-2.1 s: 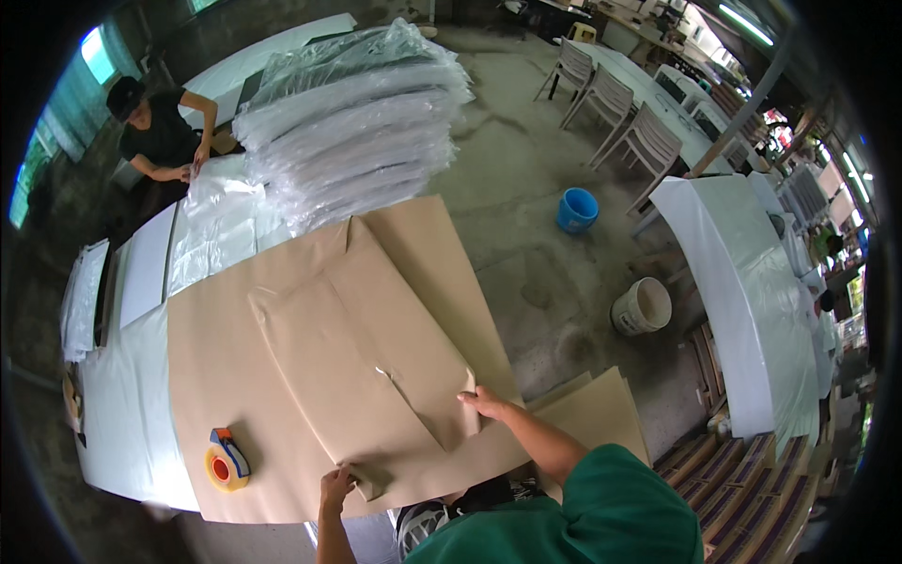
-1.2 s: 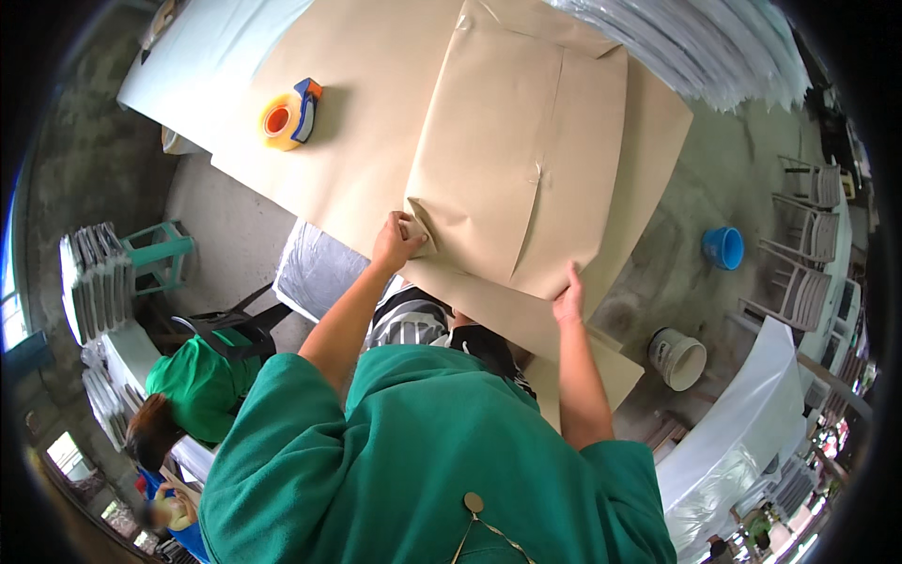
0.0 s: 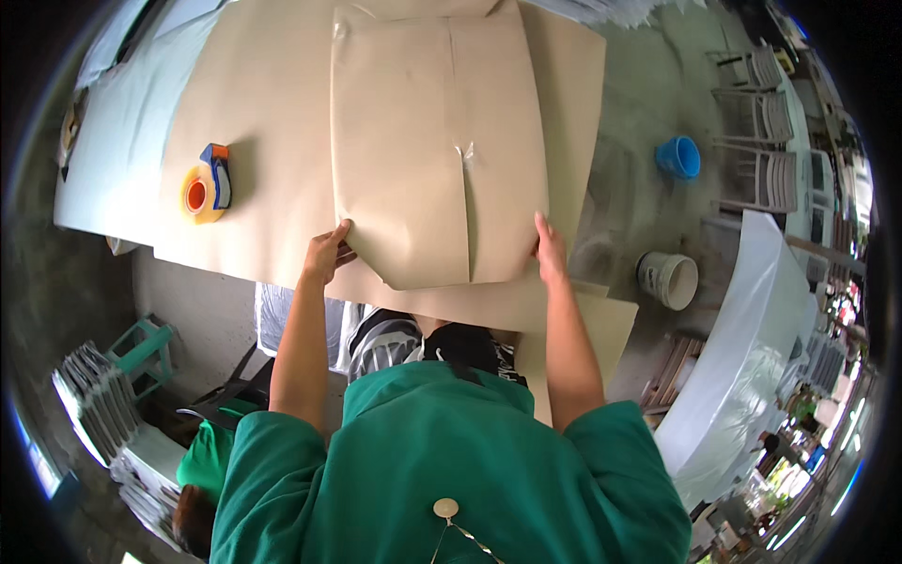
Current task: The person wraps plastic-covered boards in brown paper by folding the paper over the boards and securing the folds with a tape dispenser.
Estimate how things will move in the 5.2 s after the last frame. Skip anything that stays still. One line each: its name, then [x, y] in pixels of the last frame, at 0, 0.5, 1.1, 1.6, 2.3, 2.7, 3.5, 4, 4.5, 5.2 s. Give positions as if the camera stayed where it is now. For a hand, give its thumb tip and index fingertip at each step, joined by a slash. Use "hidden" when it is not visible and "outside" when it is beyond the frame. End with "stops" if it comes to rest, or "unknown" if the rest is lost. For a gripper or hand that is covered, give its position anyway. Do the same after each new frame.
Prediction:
brown paper-wrapped package: [438, 145] [436, 140] [430, 140] [436, 134] [440, 127] [442, 123] [433, 116] [444, 110] [430, 126] [449, 113]
blue and orange tape dispenser: [206, 188] [206, 188] [206, 188] [206, 188] [206, 188] [206, 188] [206, 188] [266, 139] [512, 155] [264, 185]
left hand: [345, 221]/[352, 233] [368, 267]/[355, 270] [404, 239]/[419, 207] [452, 233]/[477, 206] [458, 224]/[486, 197] [369, 238]/[395, 221] [332, 142]/[330, 151] [267, 147]/[264, 119] [538, 176]/[529, 162] [284, 202]/[279, 168]
right hand: [532, 216]/[530, 240] [494, 253]/[501, 270] [468, 239]/[466, 189] [514, 236]/[509, 188] [485, 265]/[476, 284] [521, 212]/[506, 238] [444, 208]/[524, 196] [443, 202]/[520, 181] [440, 192]/[522, 184] [476, 170]/[544, 166]

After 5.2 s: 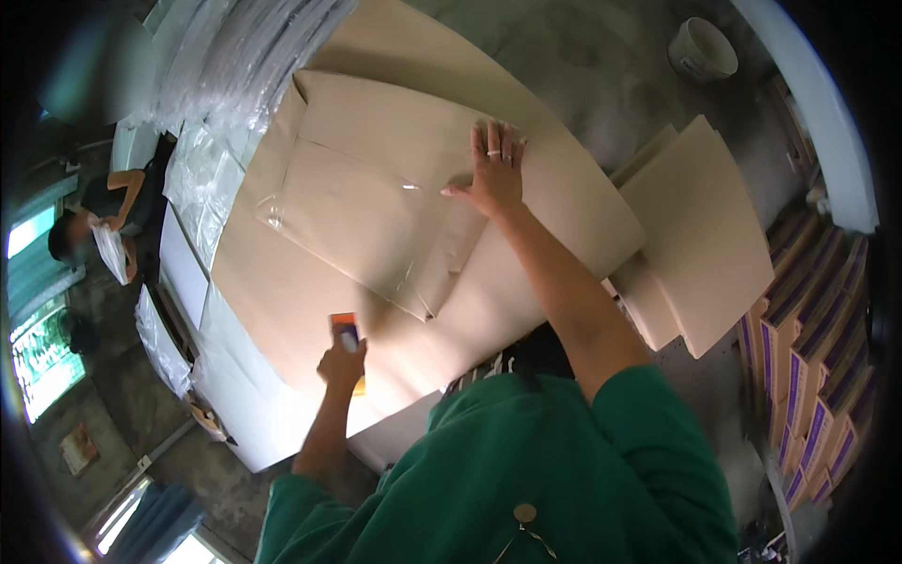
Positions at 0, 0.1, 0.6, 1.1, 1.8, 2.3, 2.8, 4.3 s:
brown paper-wrapped package: [383, 183] [377, 187] [385, 229] [295, 287] [785, 208] [695, 220] [698, 227] hidden
blue and orange tape dispenser: [347, 350] [331, 352] stops
bundle of plastic-covered black boards: hidden hidden hidden hidden hidden hidden [525, 363] [489, 384]
left hand: [370, 346]/[345, 330] [353, 345]/[322, 331] [338, 338]/[345, 318] [245, 394]/[253, 368] [655, 197]/[626, 183] [640, 234]/[610, 246] [655, 255]/[629, 259] [533, 392]/[538, 386]
right hand: [447, 191]/[479, 126] [446, 161]/[475, 108] [465, 201]/[510, 215] [417, 173]/[396, 146] unknown

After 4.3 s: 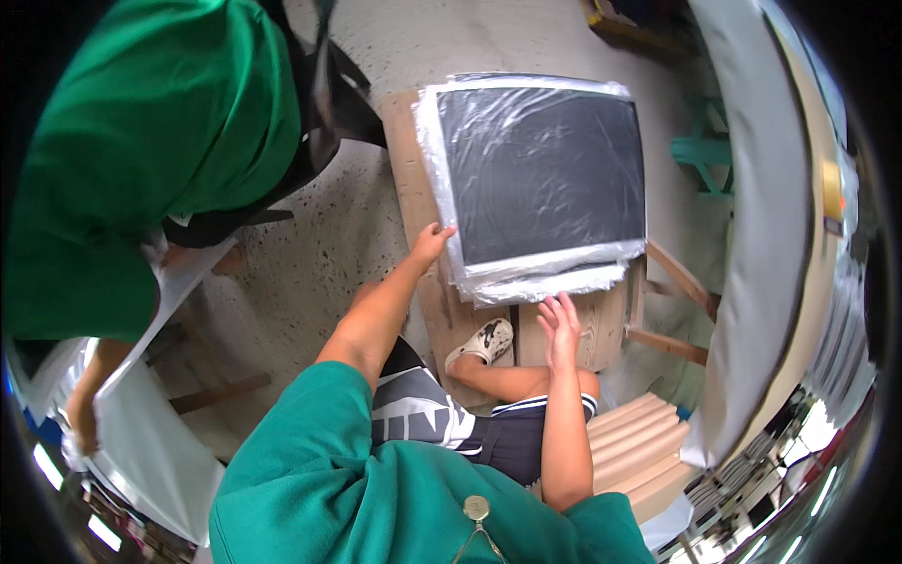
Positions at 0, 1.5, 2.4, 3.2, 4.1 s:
bundle of plastic-covered black boards: [538, 176] [560, 142] [558, 145] [555, 186] [544, 196]
left hand: [453, 228]/[437, 227] [478, 202]/[471, 204] [493, 209]/[485, 210] [438, 185]/[447, 185] [457, 215]/[447, 209]
right hand: [558, 305]/[562, 296] [583, 236]/[570, 225] [581, 230]/[572, 220] [568, 265]/[551, 251] [609, 422]/[625, 425]

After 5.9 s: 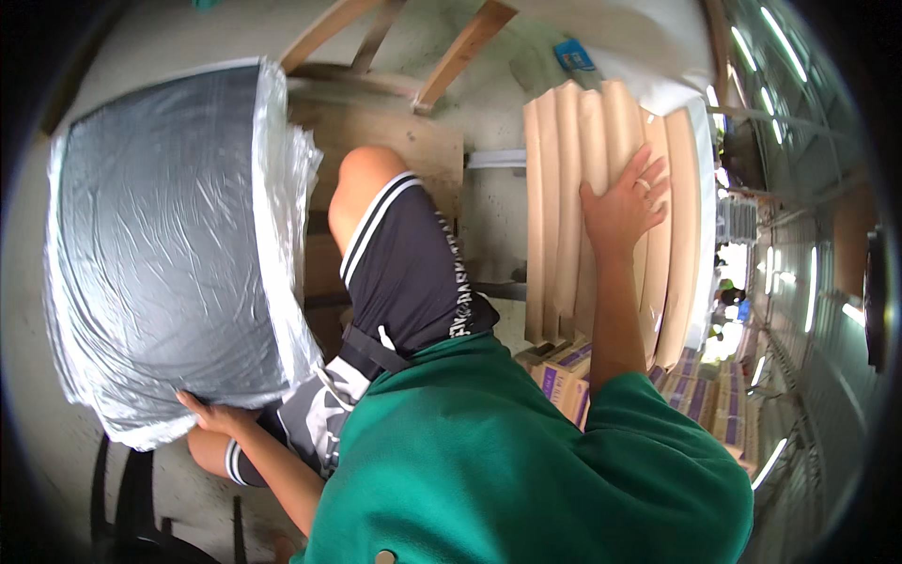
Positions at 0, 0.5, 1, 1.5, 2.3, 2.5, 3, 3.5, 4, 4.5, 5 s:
bundle of plastic-covered black boards: [169, 254] [156, 251] [168, 248] [161, 266] [190, 266] [200, 254] [195, 233] [173, 230] [160, 229] [200, 242] [203, 307]
left hand: [179, 394]/[190, 384] [177, 396]/[187, 381] [182, 389]/[195, 375] [193, 369]/[199, 362] [167, 361]/[178, 371] [174, 361]/[176, 367] [115, 332]/[135, 310] [140, 356]/[152, 349] [135, 353]/[148, 357] [177, 370]/[187, 373] [143, 465]/[171, 447]
right hand: [579, 181]/[631, 146] [657, 218]/[697, 200] [647, 191]/[682, 178] [262, 252]/[260, 269] [300, 200]/[303, 208] [316, 176]/[313, 187] [312, 171]/[313, 180] [315, 155]/[324, 159] [322, 145]/[335, 147] [322, 195]/[317, 212] [340, 330]/[374, 294]

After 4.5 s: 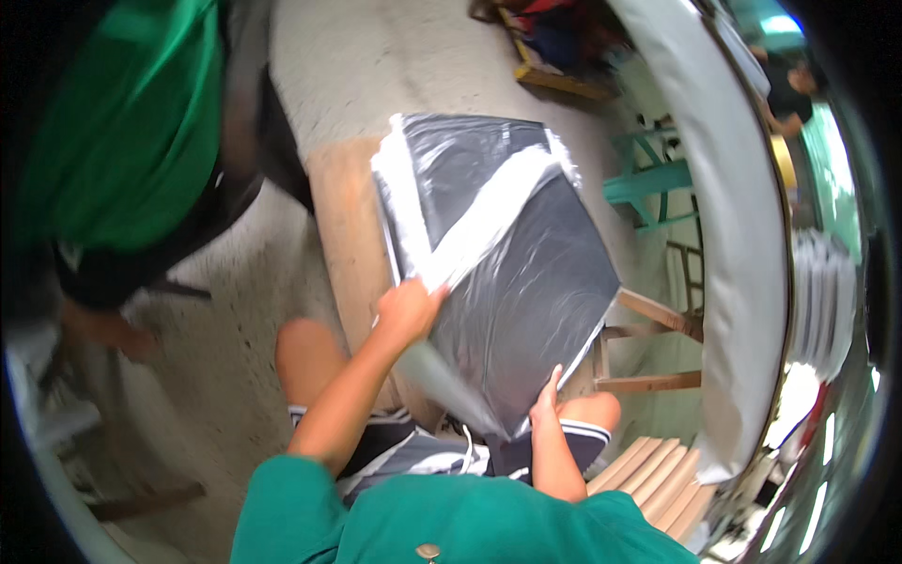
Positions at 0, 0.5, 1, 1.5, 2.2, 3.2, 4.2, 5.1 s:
bundle of plastic-covered black boards: [519, 289] [607, 334] hidden hidden hidden [822, 278] [772, 273] [775, 346]
sheet of brown paper: [788, 303] [788, 303] [788, 303] [788, 303] [788, 303] [788, 303] [740, 158] [753, 273]
left hand: [439, 288]/[413, 291] [382, 247]/[356, 275] unknown
right hand: [558, 364]/[532, 363] [595, 421]/[588, 429] unknown

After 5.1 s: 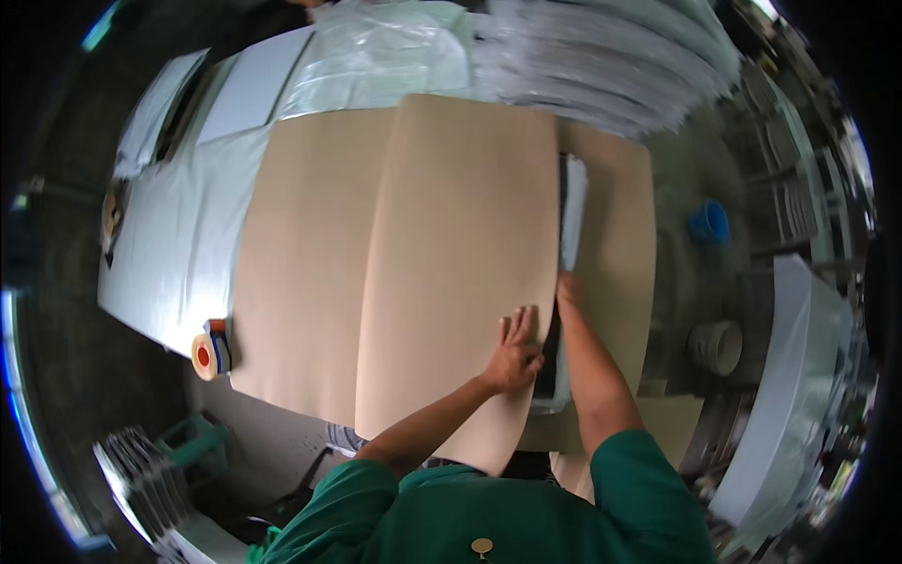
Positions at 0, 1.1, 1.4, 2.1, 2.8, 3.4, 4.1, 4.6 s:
sheet of brown paper: [462, 275] [488, 282] [492, 280] [498, 282] [496, 283] [509, 283] [460, 278] [458, 272]
left hand: [534, 362]/[528, 361] [519, 351]/[511, 346] [519, 351]/[511, 345] [519, 351]/[511, 347] [520, 352]/[512, 347] [477, 314]/[475, 297] [471, 261]/[465, 233] [452, 265]/[454, 245]
right hand: [541, 268]/[550, 275] [605, 320]/[626, 314] [603, 318]/[619, 309] [609, 320]/[636, 307] [615, 319]/[641, 311] [620, 283]/[618, 288] [482, 282]/[478, 278] [468, 284]/[471, 265]

